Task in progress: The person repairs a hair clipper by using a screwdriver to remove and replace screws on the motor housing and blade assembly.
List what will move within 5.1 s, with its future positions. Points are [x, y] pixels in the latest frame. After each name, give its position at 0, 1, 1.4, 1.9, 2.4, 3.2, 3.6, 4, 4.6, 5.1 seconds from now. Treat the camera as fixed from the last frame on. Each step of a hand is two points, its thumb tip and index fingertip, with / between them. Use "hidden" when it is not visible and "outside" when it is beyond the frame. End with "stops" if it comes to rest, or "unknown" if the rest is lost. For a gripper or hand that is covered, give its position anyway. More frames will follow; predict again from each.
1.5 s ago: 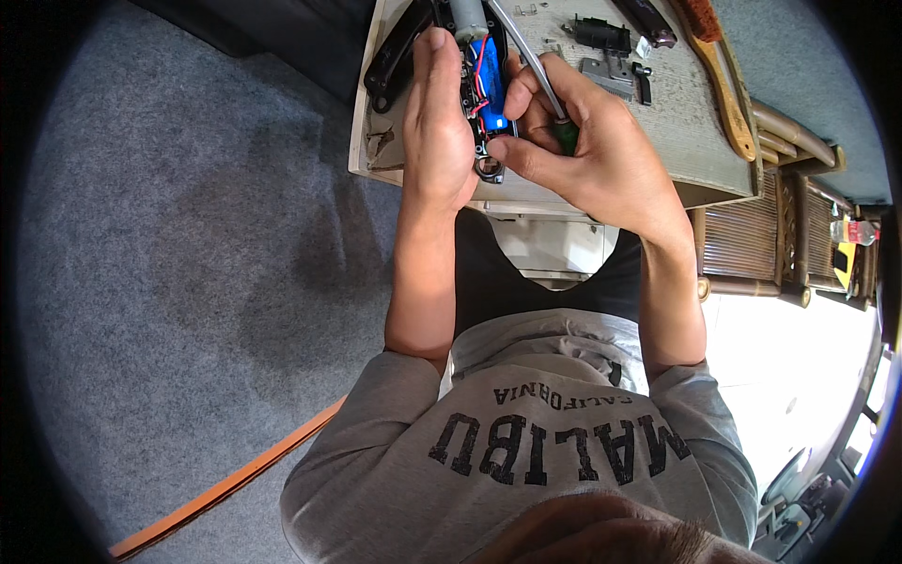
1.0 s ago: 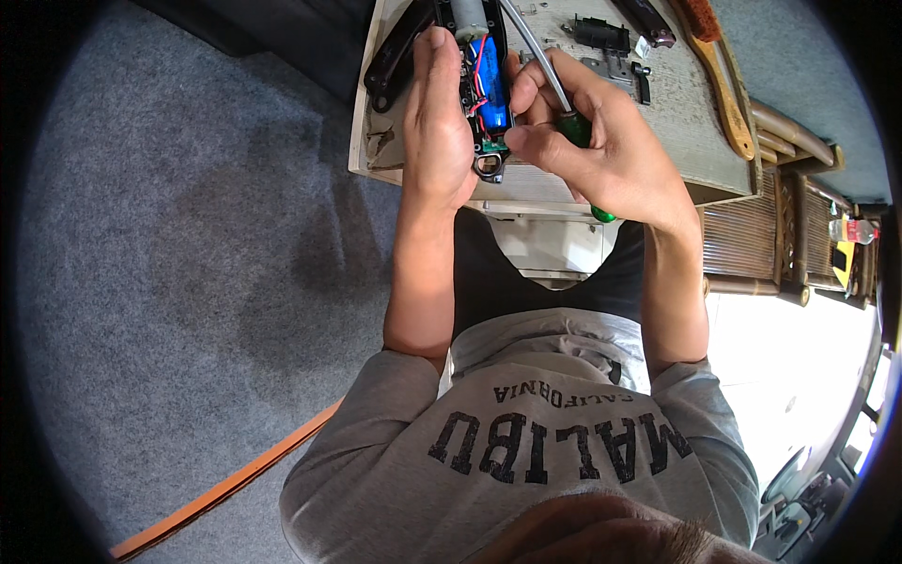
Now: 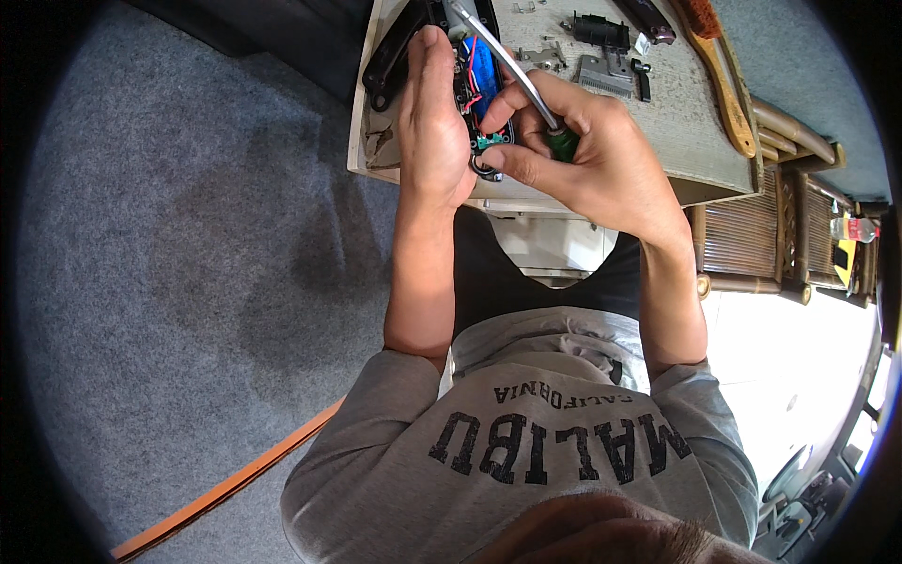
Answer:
left hand: [418, 36]/[475, 50] [422, 34]/[483, 38] [420, 36]/[479, 37] [422, 36]/[480, 33] [430, 34]/[486, 38] [429, 35]/[484, 31] stops

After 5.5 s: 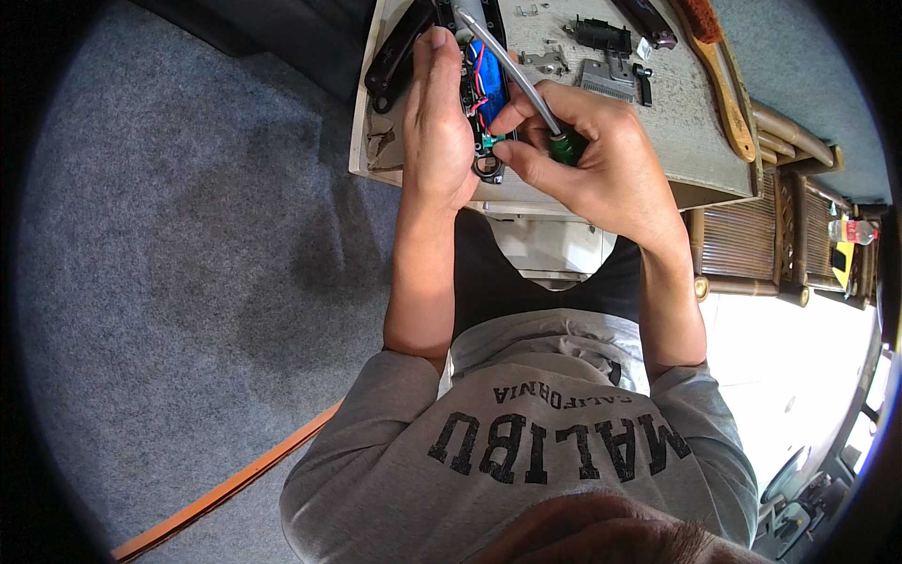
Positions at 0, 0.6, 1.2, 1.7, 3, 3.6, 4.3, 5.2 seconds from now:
black hair clipper with blue battery: [483, 82] [481, 83] [485, 82] [471, 69] [521, 43] [544, 46] [514, 43] [496, 37]
green-handled screwdriver: [552, 127] [551, 128] [546, 130] [547, 131] [647, 85] [630, 58] [665, 64] [654, 20]
left hand: [425, 36]/[481, 41] [424, 38]/[484, 42] [438, 39]/[482, 38] [489, 60]/[472, 38] [538, 97]/[502, 8] [554, 108]/[503, 10] [494, 28]/[518, 51] [478, 34]/[500, 60]
right hand: [513, 157]/[507, 134] [515, 157]/[511, 133] [515, 162]/[508, 140] [512, 161]/[514, 141] [582, 59]/[579, 42] [566, 33]/[586, 23] [629, 23]/[606, 15] [626, 20]/[627, 14]

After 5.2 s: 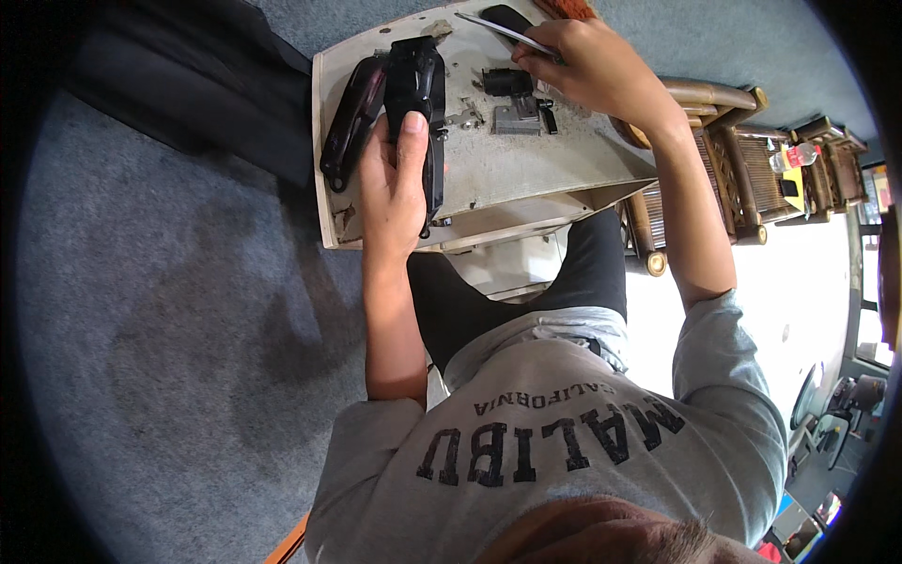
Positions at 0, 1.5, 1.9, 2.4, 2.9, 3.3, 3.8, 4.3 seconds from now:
black hair clipper with blue battery: [421, 113] [388, 136] [374, 139] [417, 119] [371, 144] stops
green-handled screwdriver: [550, 52] [521, 41] [519, 41] [519, 46] [530, 14] [538, 15] [548, 17] [540, 17]
long dark clipper cover: [507, 20] [507, 20] [507, 20] [507, 20] [507, 20] [512, 34] stops
left hand: [407, 115]/[428, 129] [352, 121]/[410, 117] [326, 129]/[389, 117] [434, 129]/[416, 117] [334, 137]/[379, 121] [325, 140]/[375, 126] stops
right hand: [526, 60]/[526, 52] [511, 47]/[514, 37] [509, 49]/[511, 36] [512, 55]/[507, 42] [509, 16]/[510, 9] outside/[527, 4] [520, 5]/[525, 2] [515, 9]/[521, 4]

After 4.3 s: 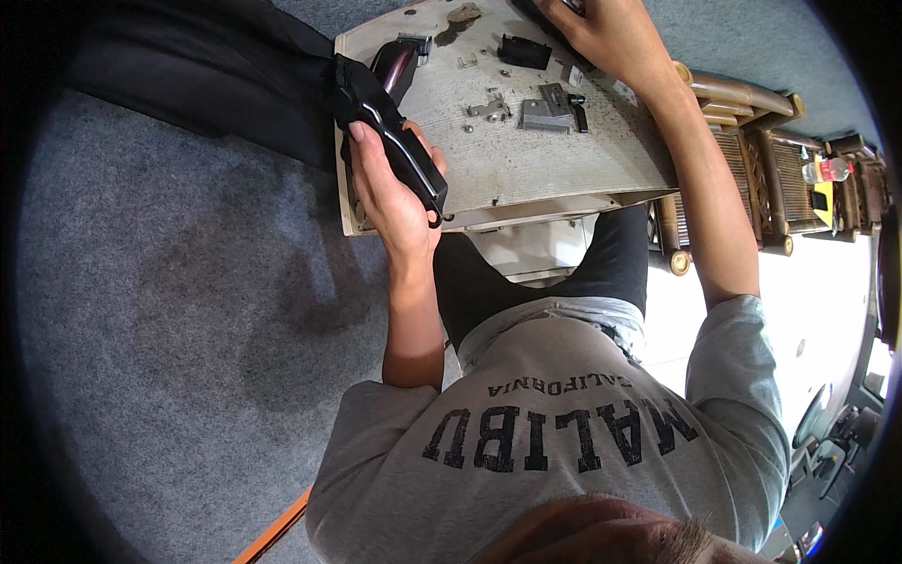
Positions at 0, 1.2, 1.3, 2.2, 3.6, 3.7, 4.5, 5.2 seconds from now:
black hair clipper with blue battery: [393, 133] [385, 139] [393, 135] [404, 107] [390, 139] [390, 136] [389, 140] [394, 134]
green-handled screwdriver: [574, 6] [559, 17] [554, 20] [549, 35] [411, 57] [412, 57] hidden hidden
maroon hair clipper: [393, 73] [393, 73] [393, 73] [393, 73] [394, 93] [394, 91] [374, 37] [400, 68]
left hand: [350, 129]/[399, 116] [341, 133]/[393, 120] [350, 127]/[399, 122] [379, 114]/[392, 106] [340, 130]/[385, 115] [339, 130]/[385, 116] [346, 138]/[377, 114] [355, 135]/[371, 109]
right hand: outside [543, 19]/[544, 7] [538, 25]/[541, 11] [530, 42]/[536, 21] [433, 82]/[386, 61] [433, 82]/[387, 60] [429, 31]/outside [425, 37]/[399, 5]

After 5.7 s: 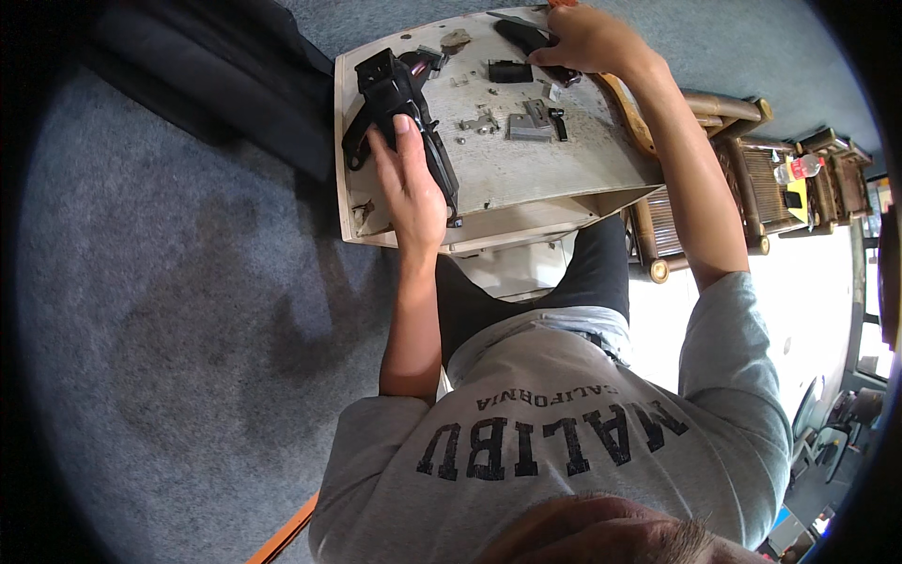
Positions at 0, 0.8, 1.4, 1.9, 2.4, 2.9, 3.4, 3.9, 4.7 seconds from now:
green-handled screwdriver: [547, 35] [549, 35] [517, 29] [520, 61] [531, 58] [560, 121] [569, 74] [580, 69] [608, 105]
small black plastic cap: [510, 72] [510, 72] [502, 49] [506, 73] [497, 63] [514, 73] stops
large metal comb blade: [528, 128] [528, 128] [528, 128] [528, 128] [528, 128] [525, 128] [534, 83] [533, 83] [525, 104]
small metal cutter blade: [537, 113] [537, 113] [537, 113] [537, 113] [537, 113] [542, 93] [547, 73] stops
small black blade guide: [560, 124] [560, 124] [560, 124] [560, 124] [560, 124] [566, 116] [572, 107] [566, 117] [566, 117]
right hand: [542, 57]/[567, 39] [548, 53]/[562, 39] [517, 51]/[521, 28] [521, 77]/[506, 50] [521, 70]/[516, 50] [538, 138]/[540, 99] [546, 81]/[555, 72] [552, 86]/[559, 74] [553, 63]/[555, 73]

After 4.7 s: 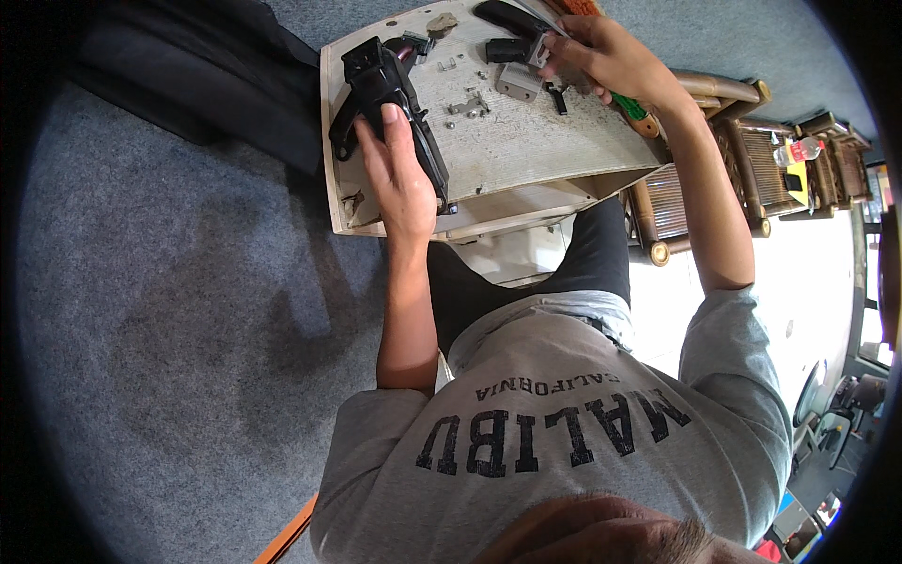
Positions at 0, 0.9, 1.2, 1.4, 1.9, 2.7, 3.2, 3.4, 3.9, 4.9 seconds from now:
black hair clipper with blue battery: [407, 113] [406, 116] [402, 116] [405, 116] [404, 122] [429, 103] [433, 107] [430, 106] [408, 120] [413, 104]
green-handled screwdriver: [603, 85] hidden hidden hidden hidden [560, 87] [558, 104] [559, 105] [558, 106] [577, 65]
left hand: [381, 113]/[389, 100] [376, 102]/[387, 93] [375, 101]/[391, 94] [377, 104]/[391, 92] [366, 104]/[407, 115] [451, 111]/[431, 104] [457, 121]/[430, 107] [453, 119]/[432, 108] [371, 117]/[417, 122] [424, 108]/[418, 100]
right hand: [544, 42]/[547, 54] [599, 60]/[605, 47] [534, 55]/[530, 37] [525, 54]/[524, 38] [521, 45]/[526, 30] [554, 86]/[554, 67] [545, 94]/[549, 81] [546, 94]/[548, 81] [547, 97]/[549, 83] [549, 45]/[556, 39]

